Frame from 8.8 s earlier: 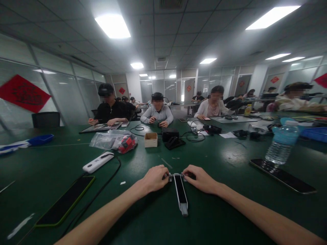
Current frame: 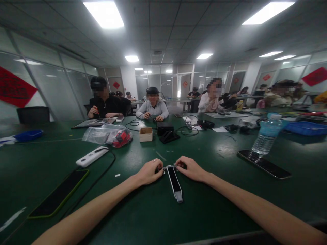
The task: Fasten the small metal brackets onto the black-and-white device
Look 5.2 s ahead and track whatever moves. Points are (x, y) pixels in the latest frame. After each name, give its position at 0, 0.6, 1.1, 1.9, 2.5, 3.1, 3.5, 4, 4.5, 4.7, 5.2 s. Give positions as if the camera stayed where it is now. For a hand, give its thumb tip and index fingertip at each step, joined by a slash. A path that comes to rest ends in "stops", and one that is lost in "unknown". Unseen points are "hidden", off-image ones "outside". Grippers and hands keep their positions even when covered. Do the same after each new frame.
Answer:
black-and-white device: (174, 182) (174, 183) (187, 161) (215, 144) hidden hidden hidden (217, 143) stops
small metal bracket: (164, 170) (163, 171) (173, 149) (205, 138) stops
right hand: (177, 168)/(176, 166) (169, 173)/(172, 165) (181, 155)/(183, 149) (210, 139)/(209, 136) (212, 140)/(206, 136) (212, 140)/(206, 135) (212, 140)/(206, 134) (209, 137)/(217, 135) (211, 137)/(217, 137) (211, 137)/(218, 137) (211, 137)/(219, 138)

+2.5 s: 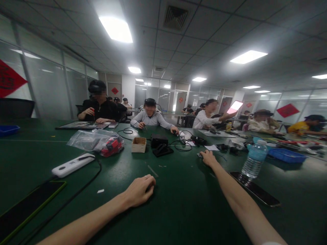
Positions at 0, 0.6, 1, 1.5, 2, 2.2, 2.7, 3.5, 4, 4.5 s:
right hand: (206, 158)/(200, 154) (205, 158)/(200, 152) (205, 159)/(200, 152) (203, 155)/(211, 153) (205, 155)/(210, 155) (205, 155)/(212, 156) (205, 155)/(213, 157) (205, 155)/(211, 156) (210, 154)/(213, 157) (212, 157)/(212, 157)

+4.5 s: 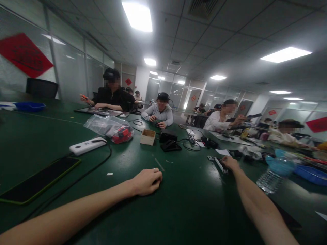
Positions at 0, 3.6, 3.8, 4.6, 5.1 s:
black-and-white device: (221, 165) (229, 163) (228, 164) (163, 193) (164, 193)
left hand: (158, 183)/(160, 183) (159, 184)/(160, 184) (159, 184)/(161, 184) (160, 176)/(159, 177) (157, 176)/(157, 176)
right hand: (223, 162)/(222, 160) (230, 160)/(227, 166) (228, 158)/(226, 166) (167, 177)/(170, 180) (169, 178)/(168, 179)

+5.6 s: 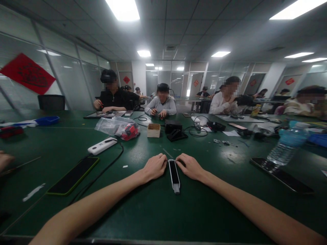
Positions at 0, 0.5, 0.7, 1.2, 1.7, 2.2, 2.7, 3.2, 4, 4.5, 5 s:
black-and-white device: (174, 176) (174, 176) (174, 176) (174, 175) (173, 155) (174, 175) stops
small metal bracket: (217, 141) (217, 141) (217, 141) (217, 141) (217, 141) (217, 141) (217, 141) (217, 141) (204, 141) (198, 148) (199, 149)
right hand: (177, 161)/(176, 162) (177, 163)/(177, 162) (177, 163)/(177, 162) (177, 161)/(176, 163) (178, 161)/(177, 163) (177, 161)/(177, 163) (189, 149)/(191, 147) (221, 138)/(232, 141) (203, 143)/(203, 141) (197, 149)/(196, 146) (211, 140)/(213, 139)

